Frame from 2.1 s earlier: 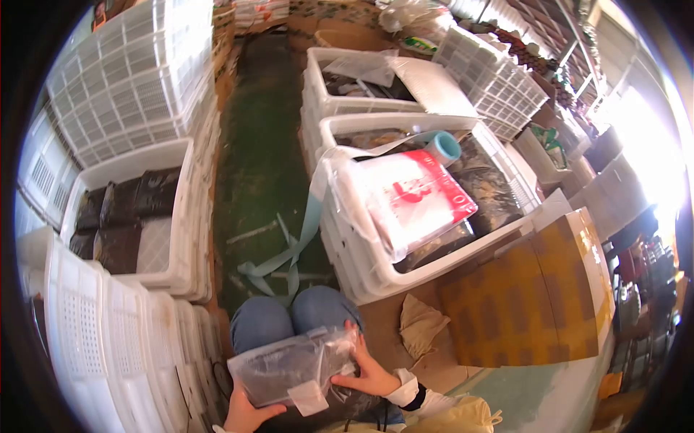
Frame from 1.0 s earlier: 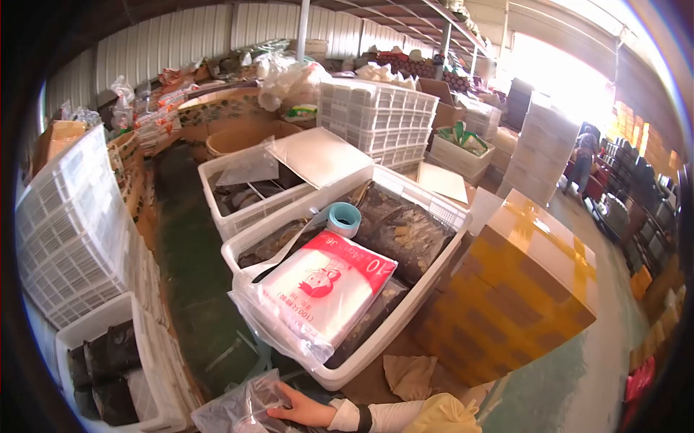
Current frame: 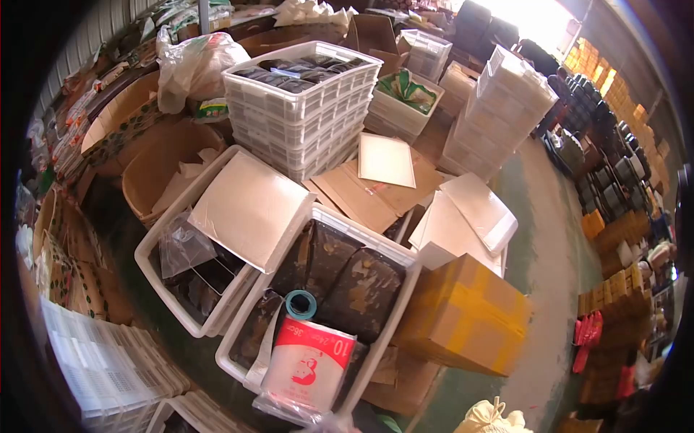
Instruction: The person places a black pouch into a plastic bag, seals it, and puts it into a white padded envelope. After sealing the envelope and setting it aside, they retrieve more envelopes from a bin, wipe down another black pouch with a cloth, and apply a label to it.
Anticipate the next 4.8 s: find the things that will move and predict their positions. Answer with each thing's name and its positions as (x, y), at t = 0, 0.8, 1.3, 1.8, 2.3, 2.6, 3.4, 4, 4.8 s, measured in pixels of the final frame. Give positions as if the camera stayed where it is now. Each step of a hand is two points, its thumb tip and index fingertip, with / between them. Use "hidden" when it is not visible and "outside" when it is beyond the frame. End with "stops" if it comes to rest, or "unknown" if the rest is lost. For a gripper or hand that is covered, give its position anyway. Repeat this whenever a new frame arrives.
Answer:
black pouch in clear zip bag: hidden (349, 336) (351, 315) stops
white padded envelope: (386, 160) (386, 160) (386, 160) (386, 160) (386, 160) (386, 160) (386, 160) (384, 171) (375, 172)
left hand: outside/(276, 413) (336, 318)/(315, 314) (323, 208)/(317, 199) (321, 222)/(323, 207) (319, 214)/(321, 207) (320, 206)/(321, 207) stops
right hand: outside/(341, 432) (370, 319)/(378, 312) (387, 270)/(400, 258) (414, 187)/(414, 188) (377, 226)/(383, 234) (378, 228)/(378, 233) (367, 194)/(373, 191) (363, 189)/(369, 193) (361, 196)/(363, 198)

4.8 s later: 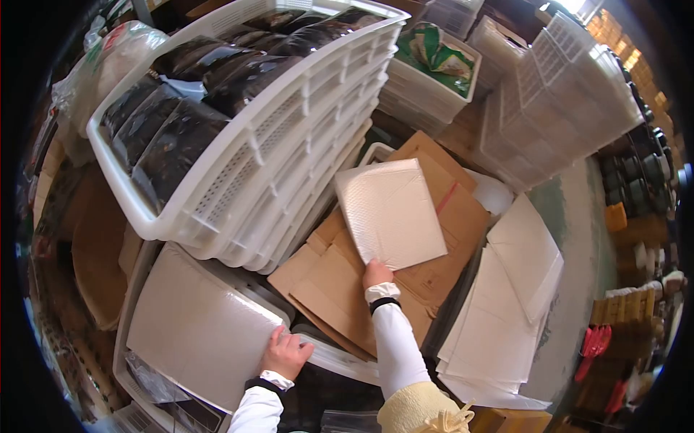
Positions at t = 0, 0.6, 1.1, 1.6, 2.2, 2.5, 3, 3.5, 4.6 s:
white padded envelope: (391, 214) (432, 345) hidden hidden hidden hidden hidden outside outside
left hand: (303, 346)/(303, 349) (301, 349)/(305, 346) outside unknown
right hand: (371, 267)/(373, 267) (405, 372)/(410, 360) unknown

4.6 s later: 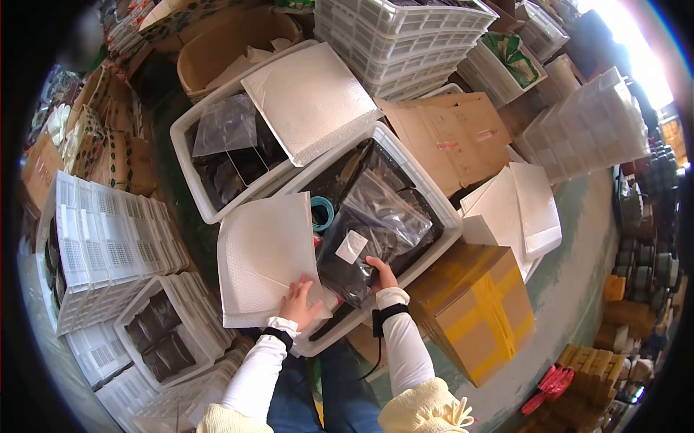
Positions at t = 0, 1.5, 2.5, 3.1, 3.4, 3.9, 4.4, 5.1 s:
black pouch in clear zip bag: (365, 240) outside (297, 430) (354, 387) (359, 399) (323, 378) (330, 355) (336, 338)
white padded envelope: (269, 260) (268, 271) (268, 271) (268, 271) (275, 266) (284, 274) (258, 291) (253, 299)
left hand: (319, 305)/(310, 283) outside/(245, 400) outside/(266, 412) (279, 355)/(281, 344) (264, 314)/(258, 292) (273, 318)/(271, 319) (276, 343)/(276, 341) (282, 342)/(289, 328)
right hand: (369, 258)/(363, 256) outside/(333, 414) outside/(319, 386) (394, 382)/(386, 382) (399, 395)/(386, 392) (358, 373)/(347, 373) (365, 358)/(353, 356) (364, 348)/(353, 341)

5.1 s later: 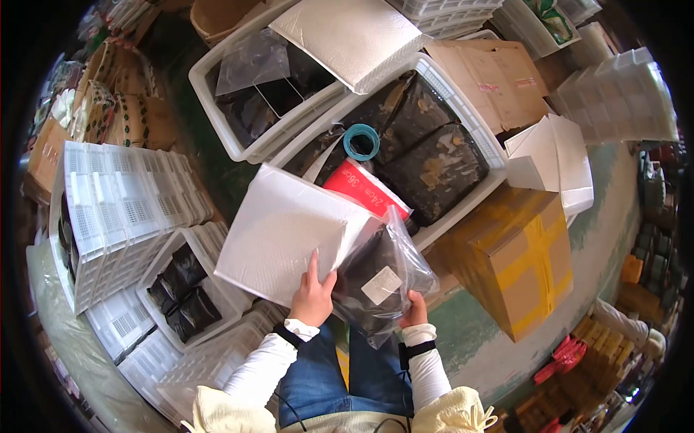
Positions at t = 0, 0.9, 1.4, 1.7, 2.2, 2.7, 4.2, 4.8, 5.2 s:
black pouch in clear zip bag: (380, 281) (360, 283) (361, 283) (360, 284) (364, 289) (360, 280) (350, 273) (357, 272) (355, 275)
white padded envelope: (291, 238) (278, 223) (286, 222) (280, 224) (288, 225) (292, 224) (273, 228) (275, 232) (281, 235)
left hand: (323, 287)/(332, 269) (336, 231)/(345, 217) (337, 231)/(346, 217) (347, 238)/(348, 223) (343, 250)/(351, 240) (318, 269)/(312, 259) (326, 245)/(322, 245) (339, 268)/(337, 260) (292, 294)/(281, 298)
right hand: (411, 292)/(397, 285) (386, 294)/(379, 283) (384, 293)/(380, 276) (382, 293)/(379, 278) (385, 290)/(382, 280) (385, 285)/(382, 279) (345, 238)/(348, 208) (351, 222)/(340, 201) (354, 214)/(349, 202)

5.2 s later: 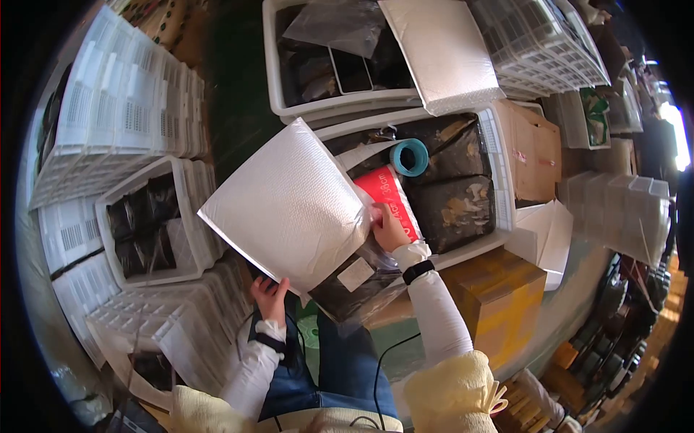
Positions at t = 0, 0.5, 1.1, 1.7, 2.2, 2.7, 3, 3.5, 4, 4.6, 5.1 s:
black pouch in clear zip bag: (356, 281) (356, 282) (354, 313) (349, 332) (316, 353) (316, 350) (321, 360) (341, 334) hidden hidden hidden
white padded envelope: (291, 211) (288, 211) (342, 236) (351, 251) (337, 273) (335, 277) (338, 290) (346, 291) (375, 302) (396, 315) (358, 310)
left hand: (283, 278)/(265, 277) (308, 272)/(299, 263) (323, 297)/(312, 282) (330, 318)/(326, 297) (295, 318)/(300, 307) (293, 317)/(297, 315) (291, 328)/(294, 325) (306, 310)/(302, 319) (314, 317)/(308, 324) (317, 380)/(301, 386) (394, 374)/(393, 379)
right hand: (375, 221)/(375, 207) (350, 220)/(362, 219) (385, 270)/(383, 255) (385, 295)/(385, 287) (365, 329)/(357, 330) (367, 333)/(357, 339) (372, 344)/(360, 350) (388, 332)/(379, 330) (442, 332)/(426, 345) (471, 314)/(457, 325) (357, 277)/(359, 291)

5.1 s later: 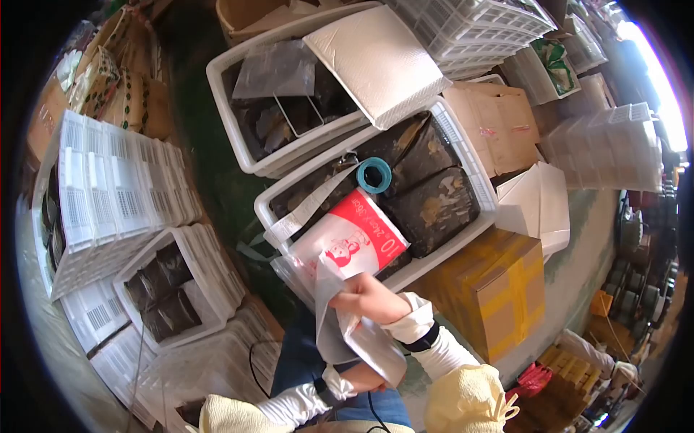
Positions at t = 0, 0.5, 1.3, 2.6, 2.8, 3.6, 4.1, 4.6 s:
white padded envelope: (349, 325) (360, 316) (391, 261) (284, 240) (276, 239) (289, 245) (249, 235) (310, 253)
white adhesive backing strip: hidden hidden hidden (284, 195) (280, 197) (403, 181) (244, 255) hidden
left hand: (399, 373)/(401, 377) (411, 366)/(415, 369) (360, 244)/(362, 238) (242, 227)/(245, 222) (237, 228)/(241, 224) (239, 223)/(243, 222) (242, 274)/(246, 259) (215, 248)/(193, 226)
right hand: (334, 300)/(342, 310) (379, 360)/(395, 338) (413, 292)/(414, 283) (244, 223)/(237, 214) (237, 222)/(232, 215) (492, 160)/(496, 153) (243, 267)/(238, 267) (338, 220)/(350, 196)

